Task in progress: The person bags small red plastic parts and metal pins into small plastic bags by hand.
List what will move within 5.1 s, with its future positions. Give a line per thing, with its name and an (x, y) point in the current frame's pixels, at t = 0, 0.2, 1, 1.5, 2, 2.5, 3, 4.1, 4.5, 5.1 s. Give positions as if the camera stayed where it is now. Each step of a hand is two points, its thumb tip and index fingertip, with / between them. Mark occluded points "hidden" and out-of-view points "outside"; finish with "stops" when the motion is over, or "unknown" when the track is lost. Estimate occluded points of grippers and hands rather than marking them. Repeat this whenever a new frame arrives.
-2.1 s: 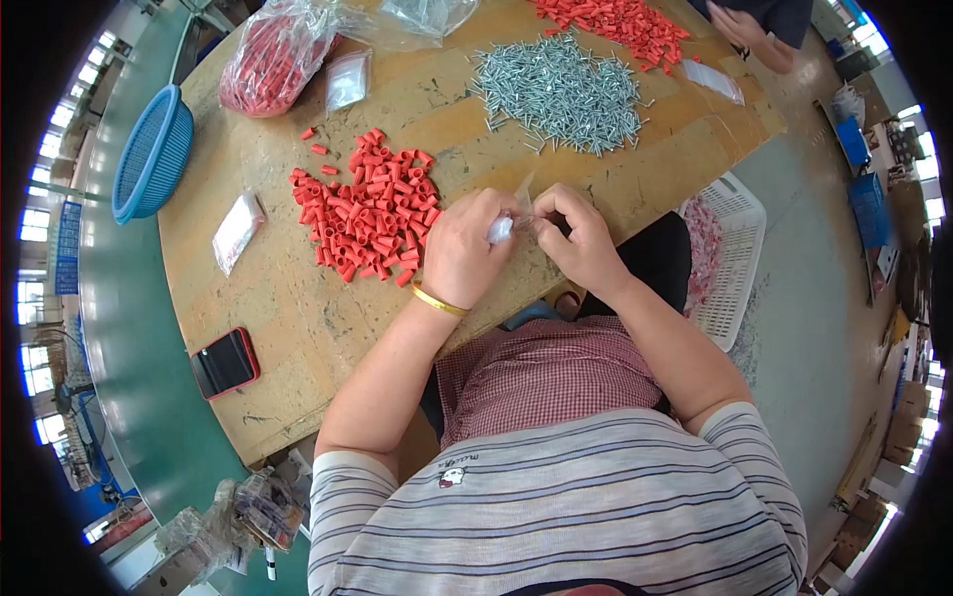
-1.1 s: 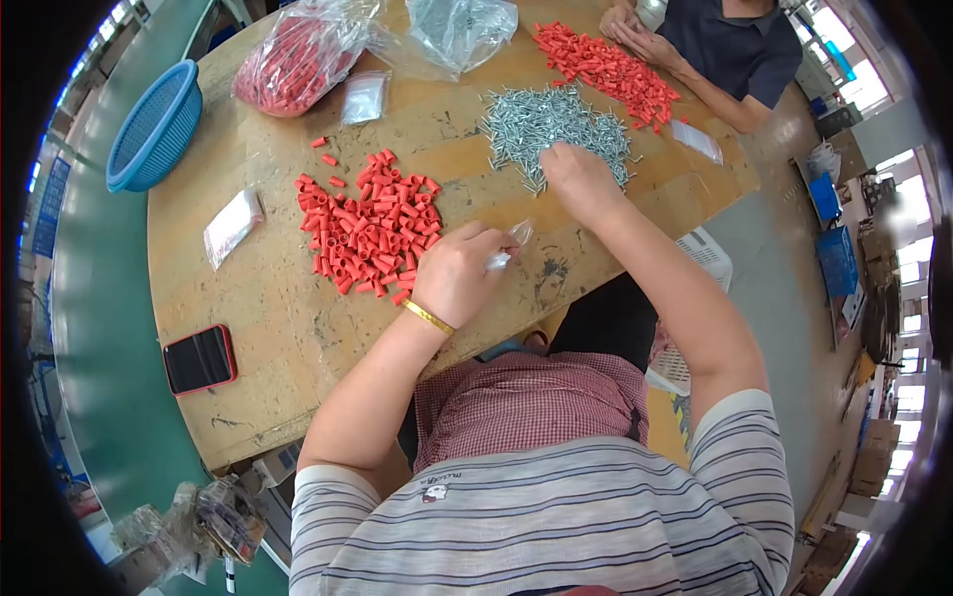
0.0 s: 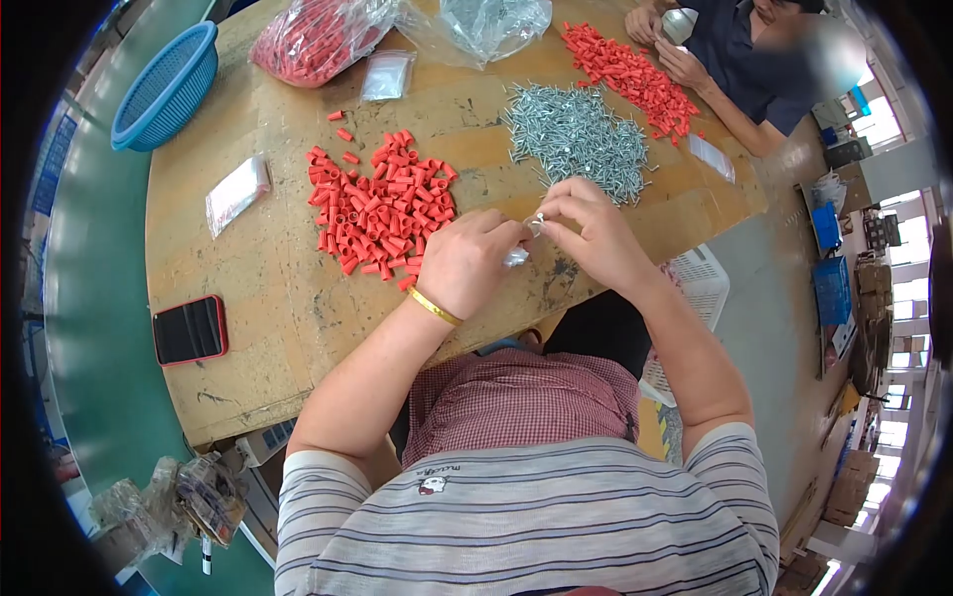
bunch of small plastic bags: (515, 258) (517, 257) (528, 268) (520, 260) (518, 255) (514, 250) (488, 228) (485, 225) (492, 233) (487, 220)
small clear zip bag: (533, 226) (535, 232) (549, 252) (540, 242) (536, 228) (540, 229) (542, 235) hidden hidden hidden
small red plastic parts: hidden hidden hidden (490, 178) (543, 210) (531, 239) (539, 241) hidden hidden hidden
left hand: (516, 253)/(523, 238) (514, 253)/(523, 239) (528, 271)/(533, 259) (520, 262)/(527, 248) (513, 253)/(522, 235) (517, 251)/(526, 233) (525, 232)/(524, 228) (518, 218)/(524, 205) (517, 221)/(523, 227) (521, 234)/(507, 225)
right hand: (547, 225)/(545, 215) (549, 229)/(547, 221) (459, 186)/(443, 174) (514, 190)/(501, 183) (548, 214)/(535, 204) (565, 222)/(561, 211) (566, 228)/(561, 228) (713, 287)/(715, 283) (513, 245)/(517, 231) (542, 231)/(536, 233)

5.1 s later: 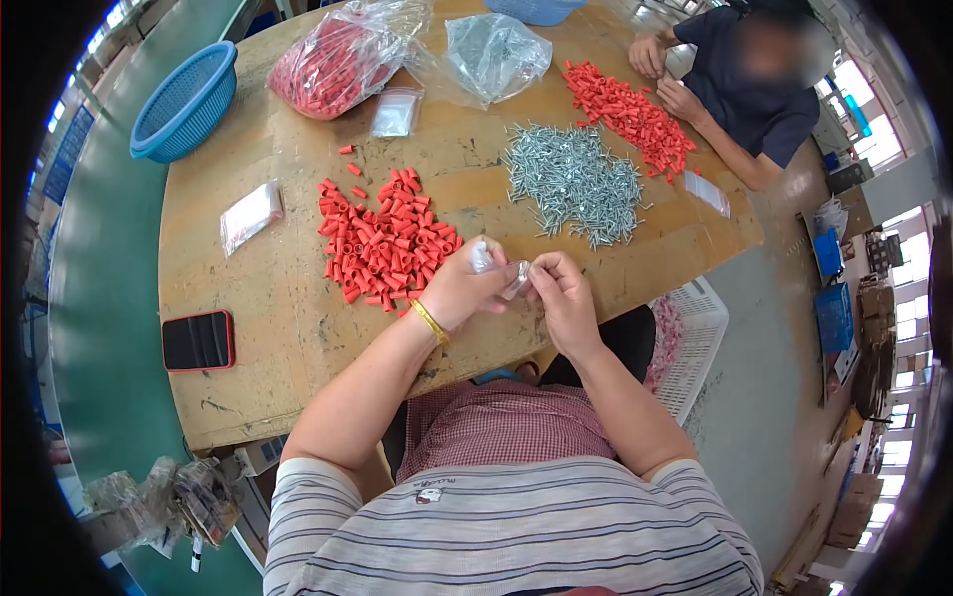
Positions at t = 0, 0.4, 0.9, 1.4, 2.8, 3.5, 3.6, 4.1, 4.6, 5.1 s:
bunch of small plastic bags: (482, 258) (449, 241) (507, 299) (484, 264) (484, 287) (480, 281) (494, 290) (501, 301) (504, 294) (521, 287)
small clear zip bag: (517, 282) (532, 287) (527, 280) (532, 271) (528, 276) (521, 271) (525, 273) (529, 278) (534, 281) (538, 271)
left hand: (514, 271)/(501, 263) (476, 226)/(483, 242) (513, 288)/(519, 274) (513, 269)/(511, 267) (516, 289)/(505, 288) (506, 278)/(497, 276) (510, 285)/(507, 272) (518, 298)/(519, 284) (523, 293)/(517, 283) (524, 290)/(523, 278)
right hand: (534, 269)/(529, 271) (540, 266)/(537, 272) (534, 267)/(534, 258) (536, 275)/(528, 264) (551, 267)/(552, 267) (531, 283)/(539, 282) (533, 283)/(541, 282) (537, 280)/(542, 273) (554, 226)/(555, 226) (550, 260)/(550, 254)

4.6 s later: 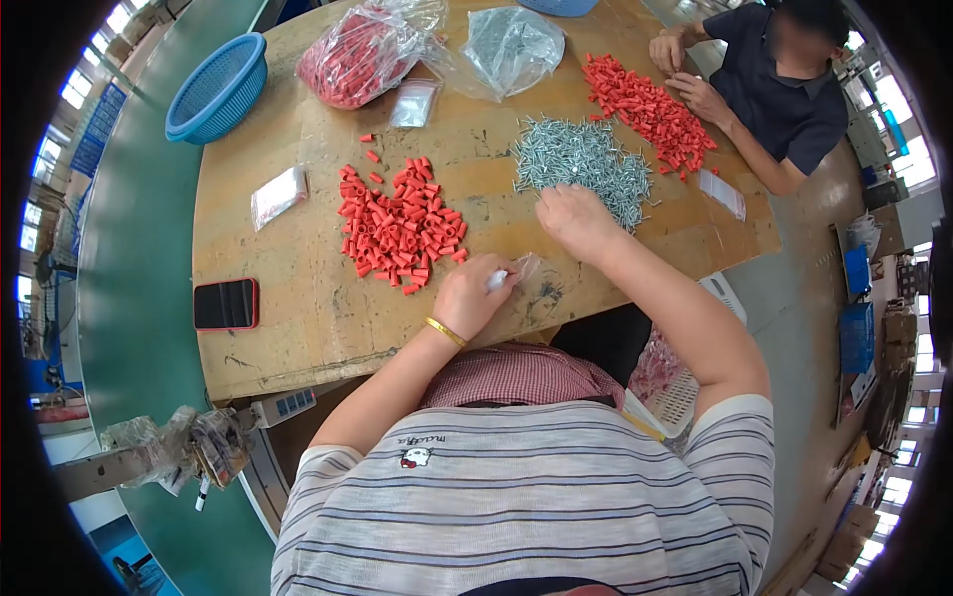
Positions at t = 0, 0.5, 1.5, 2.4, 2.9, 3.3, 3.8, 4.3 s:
bunch of small plastic bags: (497, 279) (512, 273) (500, 310) (476, 288) (486, 291) (469, 288) (491, 293) (465, 270)
small clear zip bag: (526, 268) (528, 259) (527, 293) (503, 274) (513, 274) (493, 273) (508, 280) (525, 277)
small red plastic part: hidden hidden hidden (508, 244) (505, 271) (488, 267) (506, 272) (525, 277)
small red plastic part: hidden hidden hidden (504, 254) (504, 254) (517, 246) (525, 264) (534, 282)
left hand: (515, 279)/(510, 269) (514, 276)/(514, 265) (506, 306)/(508, 298) (481, 285)/(479, 279) (490, 286)/(490, 279) (471, 284)/(472, 276) (491, 286)/(496, 274) (503, 274)/(501, 268)
right hand: (553, 217)/(554, 217) (539, 250)/(540, 245) (511, 259)/(503, 246) (512, 254)/(511, 239) (525, 255)/(521, 243) (519, 252)/(517, 242) (527, 278)/(522, 272) (535, 266)/(528, 264)

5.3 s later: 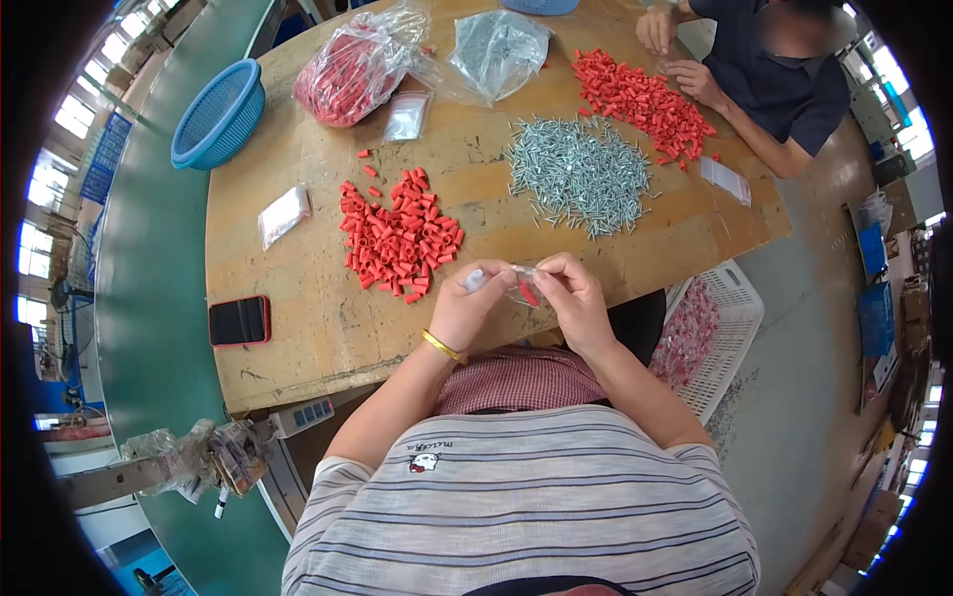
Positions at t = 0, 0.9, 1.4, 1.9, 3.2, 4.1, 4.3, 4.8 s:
bunch of small plastic bags: (474, 279) (512, 275) (503, 273) (500, 272) (494, 270) (491, 269) (490, 269) (497, 275)
small clear zip bag: (524, 288) (568, 298) hidden hidden hidden hidden hidden hidden
small red plastic part: (526, 292) (569, 304) hidden hidden hidden hidden hidden hidden
small red plastic part: (532, 299) (561, 307) hidden hidden hidden hidden hidden hidden
left hand: (504, 279)/(508, 276) (542, 283)/(545, 274) (522, 265)/(527, 264) (522, 270)/(520, 268) (523, 268)/(525, 269) (524, 270)/(527, 270) (521, 273)/(521, 272) (531, 275)/(529, 273)
right hand: (538, 278)/(536, 281) (585, 293)/(579, 295) (689, 297)/(693, 292) (527, 279)/(528, 270) (543, 270)/(540, 260) stops

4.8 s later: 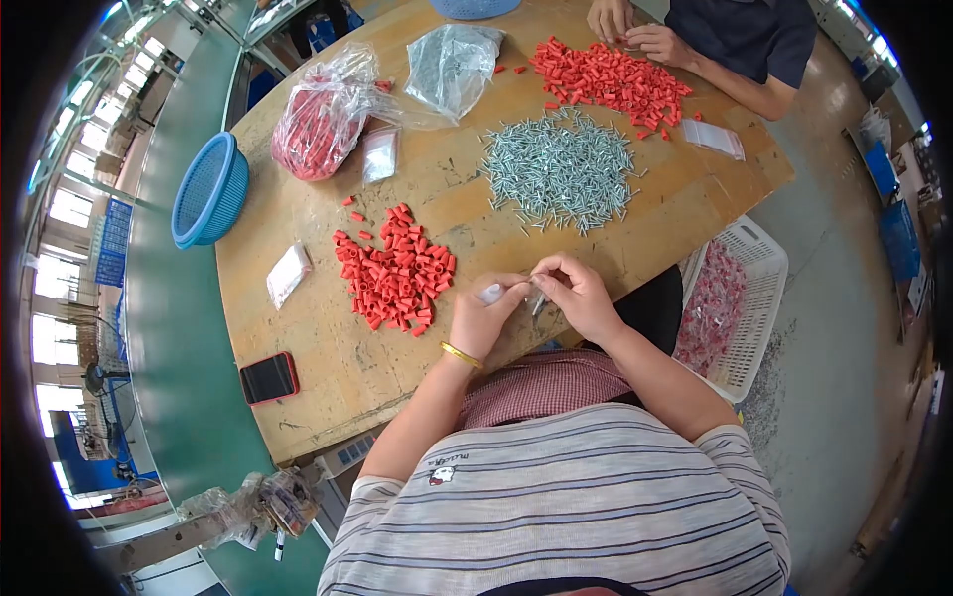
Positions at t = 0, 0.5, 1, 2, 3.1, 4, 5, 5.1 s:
bunch of small plastic bags: (491, 294) (492, 293) (491, 293) (493, 297) (501, 315) (503, 313) (504, 303) (503, 303)
small clear zip bag: (536, 297) (535, 298) (532, 285) (527, 276) hidden (523, 291) (510, 283) (509, 282)
left hand: (524, 287)/(523, 285) (522, 287)/(517, 290) (521, 289)/(512, 295) (516, 289)/(513, 284) (514, 312)/(513, 301) (511, 311)/(509, 301) (497, 299)/(501, 283) (496, 298)/(501, 283)
right hand: (536, 279)/(534, 275) (539, 281)/(532, 271) (542, 275)/(541, 268) (534, 286)/(534, 282) (492, 269)/(485, 258) (501, 254)/(494, 250) (524, 280)/(516, 270) (526, 275)/(520, 268)

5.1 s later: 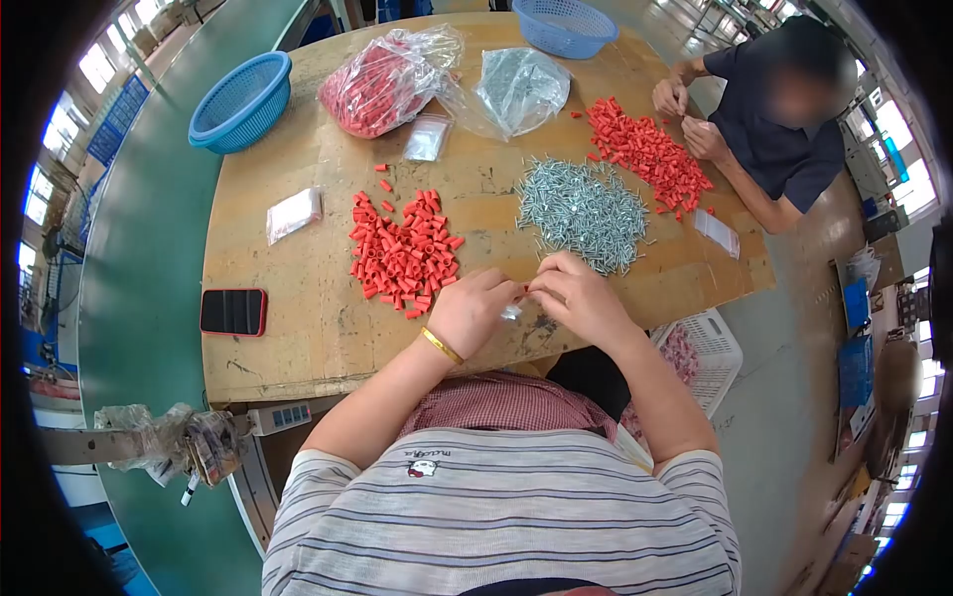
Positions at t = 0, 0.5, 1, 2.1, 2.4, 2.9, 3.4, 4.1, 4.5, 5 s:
bunch of small plastic bags: (511, 311) (508, 319) (503, 305) (508, 299) (513, 299) (490, 282) (496, 287) (492, 283) stops
small red plastic parts: (526, 291) (526, 301) (515, 293) (521, 289) (524, 288) (534, 304) (530, 313) hidden hidden hidden
pinch of metal pins: hidden hidden (536, 254) (543, 253) (536, 275) hidden hidden hidden hidden hidden
left hand: (506, 306)/(516, 293) (505, 317)/(516, 307) (496, 306)/(508, 294) (507, 300)/(515, 287) (514, 301)/(521, 288) (517, 288)/(515, 288) (528, 292)/(531, 291) (514, 288)/(520, 281) (521, 288)/(531, 273) (515, 283)/(516, 279)
right hand: (542, 293)/(539, 285) (542, 250)/(544, 244) (537, 255)/(537, 252) (549, 259)/(550, 255) (546, 275)/(546, 268) (546, 286)/(543, 285) (539, 292)/(534, 293) (717, 355)/(720, 358) (520, 308)/(525, 294) (538, 287)/(540, 287)

